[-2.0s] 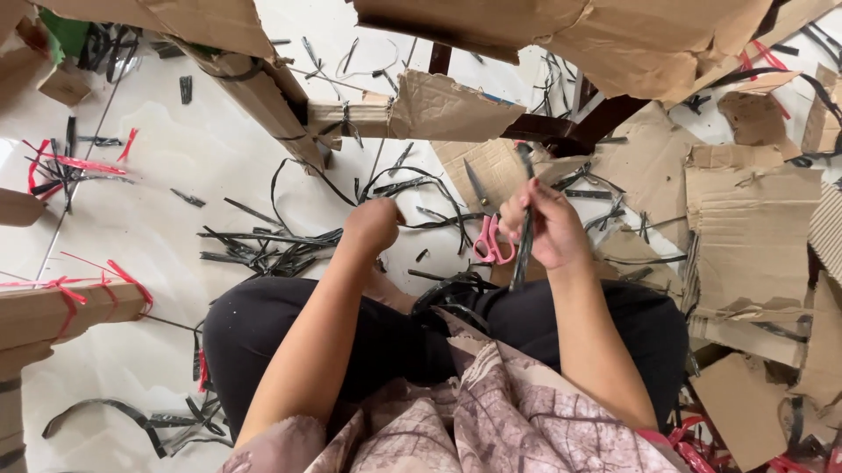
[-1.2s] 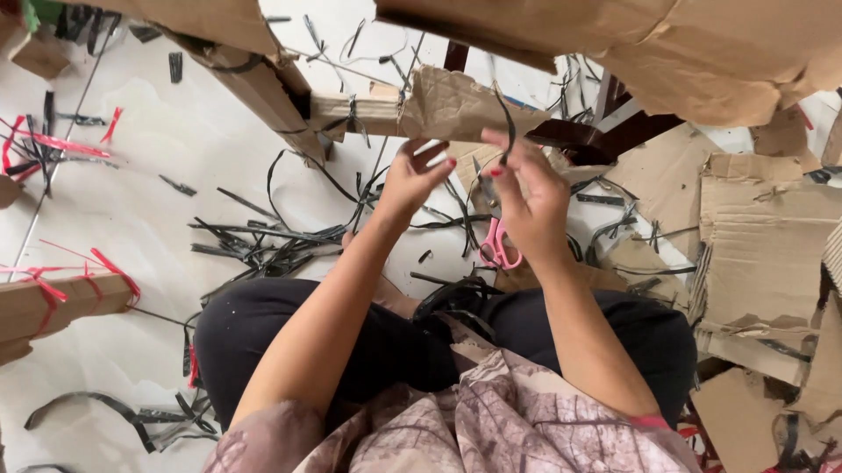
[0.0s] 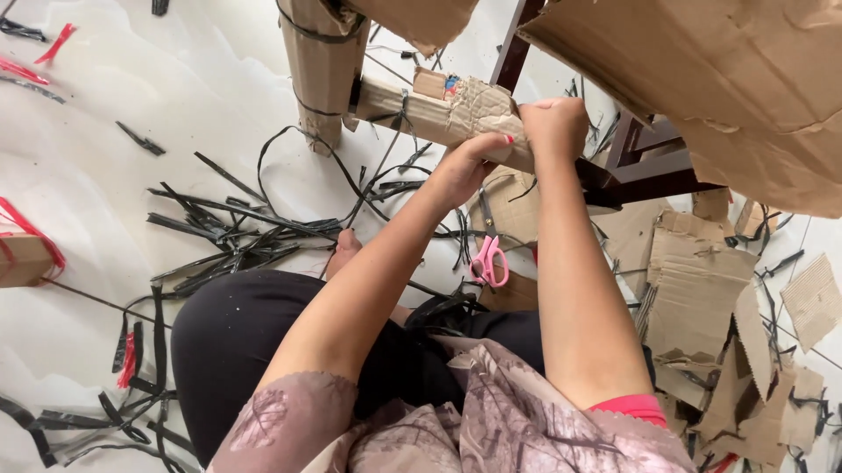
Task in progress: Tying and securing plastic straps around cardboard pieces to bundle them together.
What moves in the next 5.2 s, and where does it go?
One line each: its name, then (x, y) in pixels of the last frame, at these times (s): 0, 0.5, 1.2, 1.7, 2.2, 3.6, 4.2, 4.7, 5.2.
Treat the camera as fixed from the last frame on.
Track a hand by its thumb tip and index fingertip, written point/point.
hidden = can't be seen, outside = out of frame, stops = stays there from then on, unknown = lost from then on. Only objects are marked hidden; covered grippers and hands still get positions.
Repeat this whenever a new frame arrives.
short black plastic strap: (529, 177) (544, 164) hidden hidden hidden (458, 111) (462, 98) (443, 84) (419, 66)
small torn cardboard sheet: (487, 118) (493, 119) (490, 114) (491, 121) (497, 122) (524, 141) (533, 139) (524, 128) (524, 128)
left hand: (517, 140)/(495, 122) (519, 143)/(506, 119) (522, 113)/(497, 113) (481, 155)/(478, 171) (476, 112)/(458, 76) (449, 151)/(454, 157) (479, 144)/(471, 135) (460, 128)/(448, 128) (425, 99)/(424, 100)
right hand: (532, 116)/(526, 117) (526, 120)/(530, 119) (532, 102)/(533, 124) (524, 123)/(517, 129) (560, 96)/(553, 89) (479, 95)/(475, 87) (477, 85)/(482, 93) (445, 74)/(458, 86) (450, 42)/(448, 58)

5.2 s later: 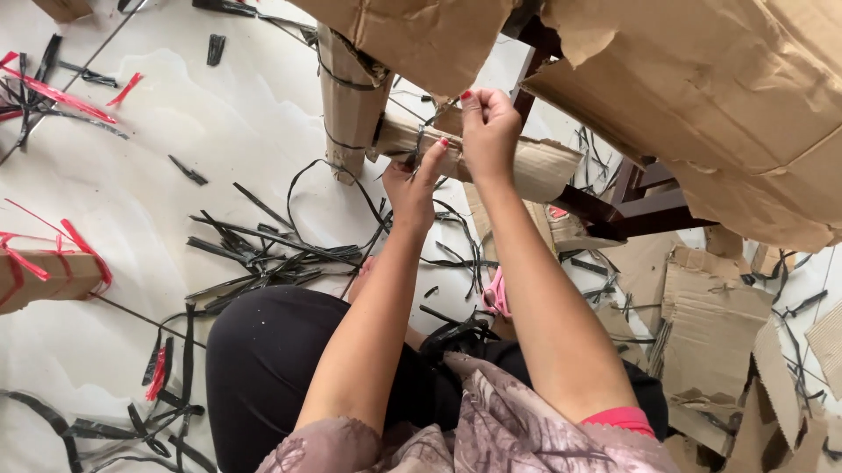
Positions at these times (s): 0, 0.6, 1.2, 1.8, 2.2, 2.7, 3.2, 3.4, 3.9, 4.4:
short black plastic strap: (439, 114) (464, 113) (508, 117) (494, 172) (471, 178) (491, 178) (432, 267) (512, 190) (469, 136) (453, 123)
small torn cardboard sheet: (529, 166) (529, 166) (529, 166) (529, 174) (519, 190) (516, 180) (515, 164) (519, 165) (528, 162) (538, 167)
left hand: (444, 143)/(444, 144) (467, 140)/(464, 135) (477, 134)/(454, 136) (469, 133)/(458, 148) (463, 139)/(447, 147) (492, 173)/(476, 175) (478, 153)/(466, 155) (484, 155)/(466, 156) (486, 149)/(477, 150) (485, 177)/(488, 175)
right hand: (467, 95)/(466, 108) (486, 104)/(496, 114) (503, 110)/(508, 116) (490, 184)/(500, 179) (457, 219)/(465, 206) (499, 207)/(494, 198) (479, 268)/(472, 262) (533, 208)/(520, 211) (490, 146)/(487, 148) (483, 132)/(485, 141)

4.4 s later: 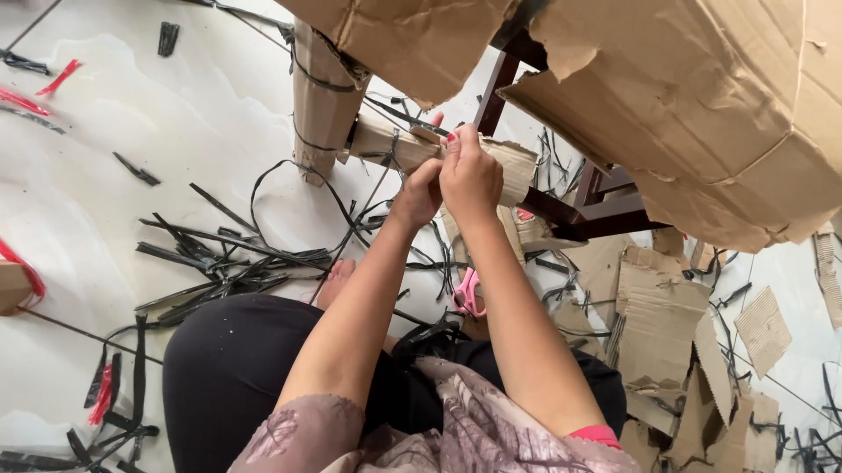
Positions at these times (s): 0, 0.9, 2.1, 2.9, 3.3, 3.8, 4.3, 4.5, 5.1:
short black plastic strap: (424, 125) (447, 142) (464, 142) (457, 147) (444, 138) (446, 163) (461, 161) (457, 152) (454, 152)
small torn cardboard sheet: (507, 169) (518, 170) (551, 199) stops
left hand: (455, 179)/(458, 177) (443, 150)/(435, 134) (460, 152)/(461, 146) (456, 162)/(456, 164) (445, 142)/(444, 131) (438, 170)/(456, 116) (463, 171)/(465, 170) (456, 156)/(458, 161) (449, 164)/(442, 170)
right hand: (454, 134)/(455, 143) (456, 140)/(459, 146) (472, 152)/(464, 157) (461, 154)/(463, 151) (457, 155)/(448, 152) (457, 156)/(453, 163) (464, 148)/(453, 160) (453, 144)/(445, 152) (459, 124)/(463, 117)

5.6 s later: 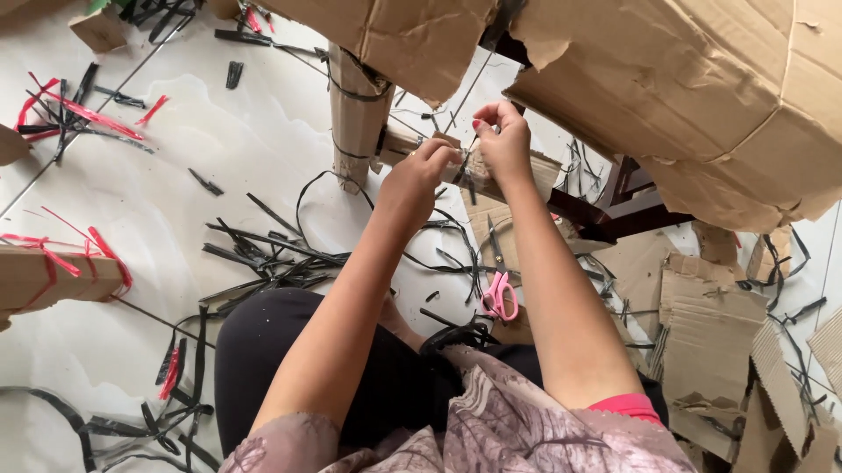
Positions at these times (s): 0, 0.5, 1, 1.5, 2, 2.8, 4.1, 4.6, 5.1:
short black plastic strap: (467, 159) (475, 143) (466, 156) (474, 146) (472, 143) (463, 158) (471, 154) (470, 153) (462, 154)
left hand: (443, 173)/(456, 169) (468, 161)/(465, 166) (455, 169)/(455, 182) (470, 138)/(469, 141) (466, 147)/(467, 154) (460, 142)/(464, 132) (473, 159)/(467, 164) (464, 162)/(456, 166) (456, 181)/(454, 182)
right hand: (474, 122)/(475, 116) (481, 119)/(486, 116) (474, 124)/(460, 134) (484, 126)/(497, 112) (482, 132)/(490, 120) (473, 146)/(469, 145) (483, 152)/(474, 154) (480, 147)/(467, 145) (475, 138)/(458, 136)

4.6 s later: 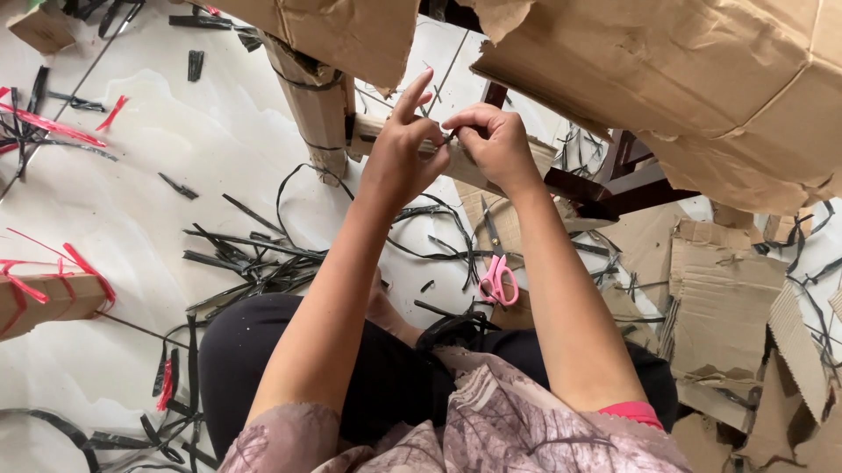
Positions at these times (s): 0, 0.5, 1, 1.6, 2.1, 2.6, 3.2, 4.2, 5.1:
pink-handled scissors: (497, 258) (497, 258) (497, 258) (502, 257) (495, 246) (530, 247) (498, 278) (487, 276) (487, 276)
short black plastic strap: hidden hidden hidden (470, 255) (473, 237) (486, 234) (425, 232) (499, 189) (524, 115)
small torn cardboard sheet: (529, 156) (529, 156) (529, 156) (529, 156) (529, 156) (529, 156) (529, 156) (514, 141) (494, 134)
left hand: (442, 147)/(434, 153) (437, 168)/(434, 169) (423, 239)/(427, 221) (457, 262)/(462, 245) (482, 245)/(468, 227) (441, 210)/(453, 198) (431, 243)/(421, 231) (503, 143)/(488, 155) (511, 145)/(516, 146)
right hand: (460, 129)/(445, 128) (456, 118)/(436, 117) (522, 259)/(515, 249) (487, 278)/(502, 281) (491, 276)/(498, 275) (527, 257)/(520, 257) (499, 305)/(503, 302) (503, 203)/(503, 200) (527, 122)/(526, 129)

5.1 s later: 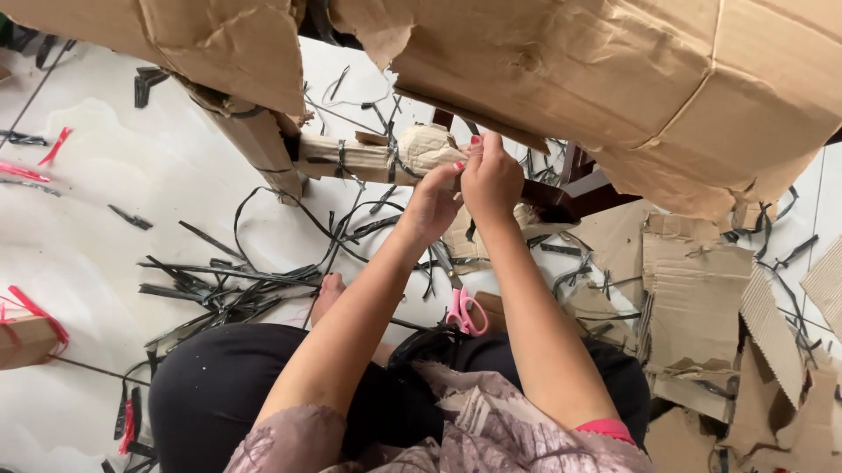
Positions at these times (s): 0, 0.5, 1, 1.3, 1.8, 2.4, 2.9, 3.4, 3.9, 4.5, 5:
short black plastic strap: (472, 130) (477, 195) (481, 204) (467, 220) (465, 203) (463, 180) (462, 182) (467, 184) (472, 194) (446, 170) (466, 172)
left hand: (461, 162)/(467, 162) (464, 176)/(452, 155) (458, 188)/(449, 171) (453, 177)/(444, 168) (428, 193)/(420, 188) (451, 193)/(453, 204) (444, 200)/(446, 190) (455, 192)/(453, 195) (461, 194)/(458, 195) (456, 182)/(452, 196) (464, 208)/(458, 166)
right hand: (476, 138)/(477, 143) (462, 149)/(466, 155) (449, 149)/(462, 147) (462, 143)/(458, 154) (473, 195)/(464, 170) (458, 202)/(459, 178) (458, 196)/(458, 190) (471, 206)/(472, 196) (450, 183)/(462, 186) (463, 183)/(462, 180) (482, 185)/(473, 183)

